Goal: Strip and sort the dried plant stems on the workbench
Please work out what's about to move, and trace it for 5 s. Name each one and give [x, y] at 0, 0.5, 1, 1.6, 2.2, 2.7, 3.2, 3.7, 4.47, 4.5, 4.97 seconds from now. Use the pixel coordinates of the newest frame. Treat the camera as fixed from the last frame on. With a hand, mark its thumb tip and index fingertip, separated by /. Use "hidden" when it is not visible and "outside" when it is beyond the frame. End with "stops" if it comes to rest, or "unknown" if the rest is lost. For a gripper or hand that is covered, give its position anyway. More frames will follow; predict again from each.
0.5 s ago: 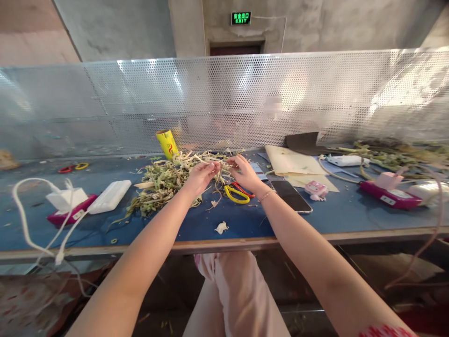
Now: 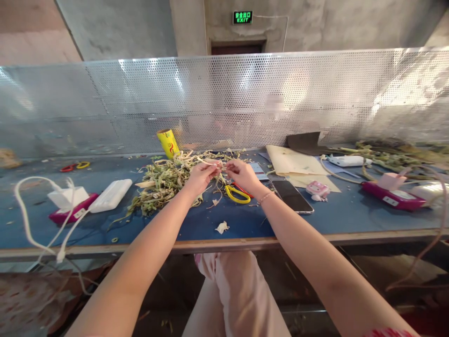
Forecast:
left hand: [218, 165]/[219, 163] [217, 164]/[218, 168] [219, 170]/[221, 170] [217, 166]/[213, 170] [216, 160]/[215, 170] [216, 161]/[215, 171] [230, 177]/[223, 172] [233, 172]/[230, 175] [222, 162]/[218, 171] stops
right hand: [227, 172]/[224, 168] [225, 171]/[220, 171] [223, 174]/[221, 174] [225, 174]/[220, 165] [221, 170]/[228, 179] [222, 168]/[229, 180] [224, 164]/[227, 178] [226, 162]/[230, 174] [224, 163]/[234, 173] [224, 164]/[234, 174] [227, 160]/[235, 172]

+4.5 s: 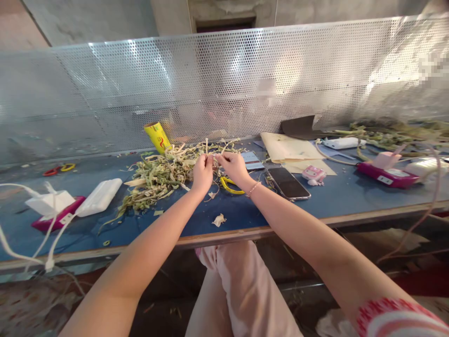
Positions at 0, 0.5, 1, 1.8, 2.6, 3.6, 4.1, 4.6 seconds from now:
right hand: [216, 155]/[228, 165] [219, 151]/[228, 163] [215, 154]/[221, 166] [216, 159]/[217, 167] [213, 159]/[218, 165] [216, 156]/[220, 163] [218, 157]/[217, 160] [216, 161]/[218, 168]

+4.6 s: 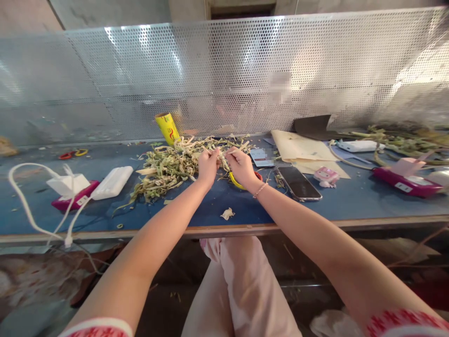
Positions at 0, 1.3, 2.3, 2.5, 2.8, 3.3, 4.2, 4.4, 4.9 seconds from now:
left hand: [219, 146]/[215, 158] [223, 152]/[222, 157] [225, 157]/[221, 155] [217, 148]/[212, 145] [214, 143]/[216, 147] [219, 148]/[213, 154] [229, 163]/[224, 158] [229, 160]/[223, 158] [224, 155]/[219, 153]
right hand: [227, 155]/[229, 161] [229, 151]/[226, 153] [225, 155]/[223, 157] [228, 153]/[227, 158] [227, 155]/[226, 160] [226, 156]/[224, 160] [225, 154]/[228, 156] [224, 153]/[231, 157] [233, 154]/[230, 151]

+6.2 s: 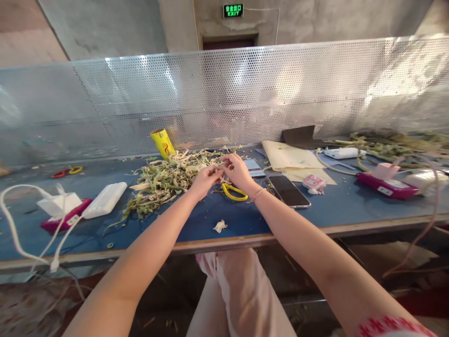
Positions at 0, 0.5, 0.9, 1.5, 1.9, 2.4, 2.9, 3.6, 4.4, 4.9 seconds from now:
left hand: [225, 170]/[222, 173] [221, 166]/[218, 170] [217, 166]/[216, 171] [219, 167]/[218, 171] [223, 170]/[220, 172] [216, 170]/[215, 168] [220, 169]/[218, 167] [221, 166]/[219, 168] [222, 168]/[219, 169] [215, 164]/[212, 168]
right hand: [221, 167]/[219, 163] [223, 164]/[224, 162] [227, 158]/[229, 162] [219, 166]/[218, 166] [220, 169]/[221, 169] [224, 168]/[224, 169] [227, 168]/[226, 169] [224, 168]/[226, 170] [224, 170]/[225, 171] [223, 164]/[223, 167]

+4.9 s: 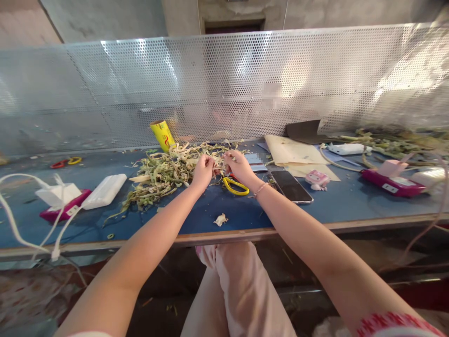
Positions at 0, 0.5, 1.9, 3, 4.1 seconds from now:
right hand: [225, 157]/[224, 160] [221, 159]/[218, 162] [226, 153]/[223, 159] [227, 150]/[227, 160] [230, 149]/[225, 157]

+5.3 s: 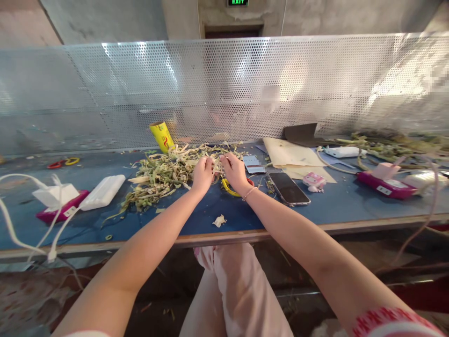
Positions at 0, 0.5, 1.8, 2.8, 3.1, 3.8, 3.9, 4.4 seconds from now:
left hand: [212, 156]/[212, 165] [217, 160]/[217, 165] [208, 156]/[209, 162] [210, 159]/[210, 164] [214, 158]/[213, 163] [218, 163]/[217, 165] stops
right hand: [222, 157]/[221, 164] [233, 149]/[227, 156] [223, 153]/[223, 166] [216, 163]/[213, 170] [221, 157]/[220, 167] [224, 154]/[220, 161] [225, 154]/[220, 161] [221, 160]/[218, 165]

